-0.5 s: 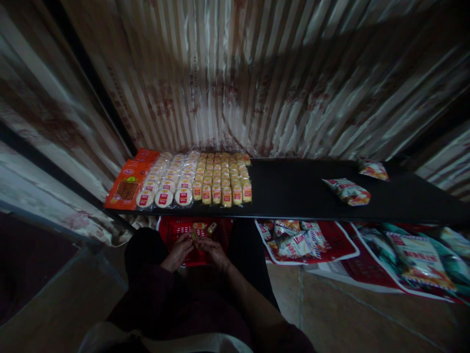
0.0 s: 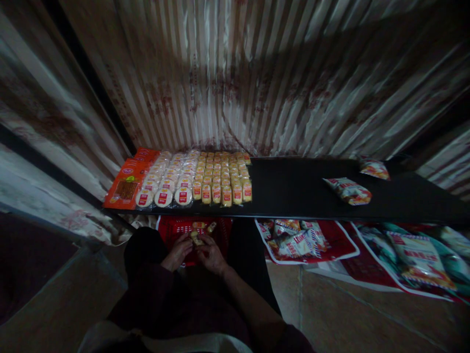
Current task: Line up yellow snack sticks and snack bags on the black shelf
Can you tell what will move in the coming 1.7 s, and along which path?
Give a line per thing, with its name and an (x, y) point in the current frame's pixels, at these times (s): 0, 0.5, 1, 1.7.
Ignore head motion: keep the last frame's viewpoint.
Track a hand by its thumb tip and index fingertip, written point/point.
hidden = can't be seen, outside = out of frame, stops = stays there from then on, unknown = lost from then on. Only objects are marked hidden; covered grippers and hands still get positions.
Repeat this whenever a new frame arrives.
yellow wrapped snack stick: (196, 238) (197, 237) (205, 238) (218, 232)
left hand: (193, 241)/(192, 233) (194, 241)/(194, 234) (196, 240)/(198, 235) (213, 236)/(215, 229)
right hand: (197, 254)/(193, 252) (198, 249)/(196, 248) (202, 243)/(205, 236) (220, 238)/(220, 231)

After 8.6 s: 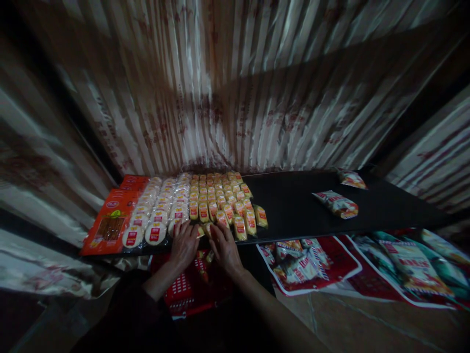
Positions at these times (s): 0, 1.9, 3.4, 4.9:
yellow wrapped snack stick: (198, 231) (195, 235) (194, 220) (194, 214)
yellow wrapped snack stick: (209, 230) hidden (219, 234) (219, 234)
left hand: (196, 237)/(199, 226) (194, 244)/(198, 227) (190, 228)/(192, 217) (193, 231)/(196, 219)
right hand: (213, 239)/(211, 224) (203, 228)/(204, 220) (198, 228)/(199, 218) (201, 222)/(198, 224)

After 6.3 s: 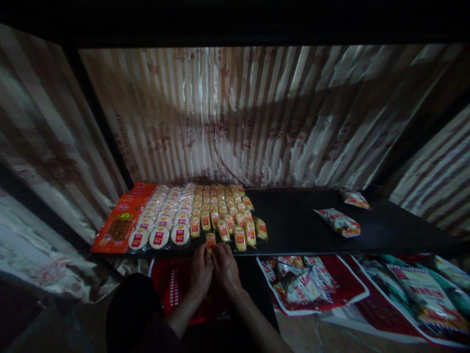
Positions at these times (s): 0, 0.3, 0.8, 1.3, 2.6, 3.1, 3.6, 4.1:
yellow wrapped snack stick: (211, 241) (209, 234) (205, 224) (206, 222) (207, 227) stops
yellow wrapped snack stick: (223, 230) (223, 230) (223, 230) (223, 230) (223, 228) (219, 229) (218, 222) (218, 222)
left hand: (206, 256)/(207, 244) (207, 249)/(207, 237) (206, 238)/(207, 229) (208, 240)/(206, 230) (213, 244)/(213, 235) (218, 241)/(218, 234) (218, 236)/(218, 228) (221, 237)/(218, 227)
right hand: (215, 254)/(211, 248) (214, 248)/(209, 240) (211, 240)/(206, 231) (213, 237)/(207, 230) (224, 246)/(221, 232) (224, 243)/(220, 232) (223, 236)/(218, 226) (221, 237)/(217, 227)

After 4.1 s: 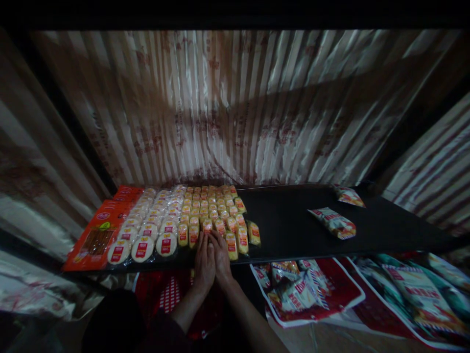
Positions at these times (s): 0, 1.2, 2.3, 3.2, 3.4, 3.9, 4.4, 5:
yellow wrapped snack stick: (231, 246) (230, 240) (221, 230) (218, 228) (217, 228) (218, 231) stops
left hand: (210, 246)/(208, 234) (216, 257)/(217, 245) (221, 252)/(222, 236) (220, 249)/(220, 236) (217, 251)/(219, 236) (217, 256)/(222, 239) (230, 263)/(237, 250) (225, 265)/(231, 250)
right hand: (211, 245)/(207, 233) (228, 260)/(224, 245) (226, 251)/(223, 233) (221, 246)/(221, 230) (221, 248)/(220, 230) (236, 254)/(231, 240) (242, 249)/(245, 236) (243, 250)/(244, 239)

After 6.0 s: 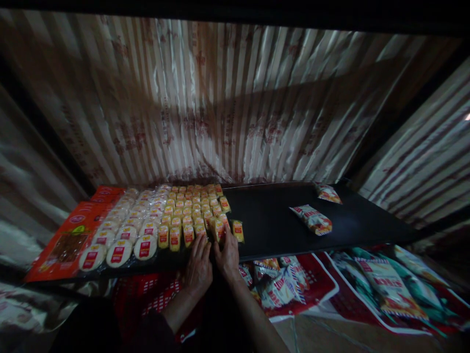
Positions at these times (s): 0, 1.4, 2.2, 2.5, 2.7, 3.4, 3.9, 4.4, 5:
yellow wrapped snack stick: (238, 231) (238, 231) (236, 228) (232, 223) (225, 223) (220, 224) (218, 222) (217, 221) (221, 230)
left hand: (204, 260)/(212, 243) (205, 251)/(210, 237) (218, 249)/(222, 235) (216, 248)/(220, 233) (215, 247)/(219, 234) (214, 247)/(218, 230) (214, 246)/(219, 231) (214, 246)/(217, 229) (211, 256)/(216, 238)
right hand: (218, 241)/(225, 225) (211, 243)/(219, 227) (235, 233)/(242, 221) (232, 227)/(240, 215) (224, 229)/(232, 216) (221, 225)/(225, 215) (220, 223)/(223, 215) (220, 224)/(222, 215) (230, 234)/(232, 224)

